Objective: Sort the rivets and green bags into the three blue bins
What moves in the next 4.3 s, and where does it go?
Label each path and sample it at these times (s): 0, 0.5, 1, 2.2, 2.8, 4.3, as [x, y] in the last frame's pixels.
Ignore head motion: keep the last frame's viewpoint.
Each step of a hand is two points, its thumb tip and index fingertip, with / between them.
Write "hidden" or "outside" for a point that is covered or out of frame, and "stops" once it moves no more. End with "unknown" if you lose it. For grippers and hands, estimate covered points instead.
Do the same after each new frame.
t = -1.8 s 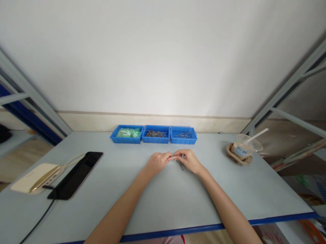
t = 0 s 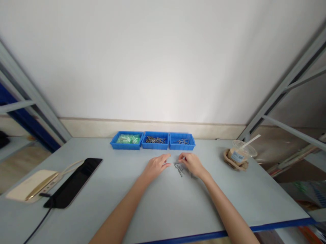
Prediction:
small metal rivet: [179, 161] [172, 162] [173, 161] hidden hidden hidden
small metal rivet: hidden hidden hidden [192, 170] [172, 162] hidden
left hand: [170, 163]/[169, 158] [171, 164]/[168, 167] [171, 163]/[171, 164] [165, 156]/[163, 164] [169, 163]/[167, 166] [168, 159]/[168, 156]
right hand: [180, 160]/[179, 161] [173, 163]/[172, 164] [175, 159]/[173, 162] [194, 169]/[193, 169] [171, 161]/[171, 163] [176, 151]/[176, 152]

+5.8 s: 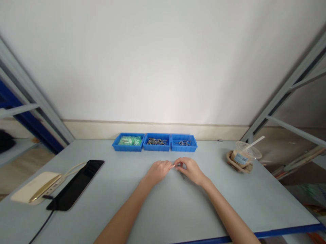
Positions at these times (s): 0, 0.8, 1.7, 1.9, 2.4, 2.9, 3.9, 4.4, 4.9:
small metal rivet: [174, 165] [178, 143] hidden hidden hidden hidden hidden hidden hidden
left hand: [172, 166]/[169, 169] [169, 160]/[166, 165] [171, 164]/[170, 164] [172, 165]/[172, 161] [170, 165]/[170, 165] [171, 164]/[168, 166] stops
right hand: [176, 167]/[174, 165] [180, 145]/[180, 146] [185, 162]/[184, 162] [177, 166]/[174, 166] [175, 163]/[174, 162] [174, 164]/[172, 163] [170, 165]/[168, 166] [174, 160]/[172, 162] [173, 161]/[172, 161]

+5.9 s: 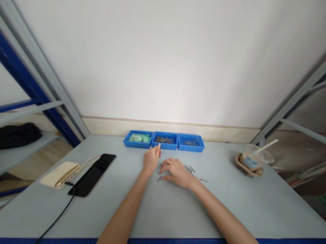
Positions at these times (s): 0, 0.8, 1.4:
small metal rivet: [159, 180] [177, 158] [176, 159]
left hand: [160, 146]/[161, 155] [175, 160]/[175, 161] [175, 158]/[175, 162]
right hand: [163, 176]/[162, 172] [178, 157]/[178, 158] [178, 160]/[176, 160]

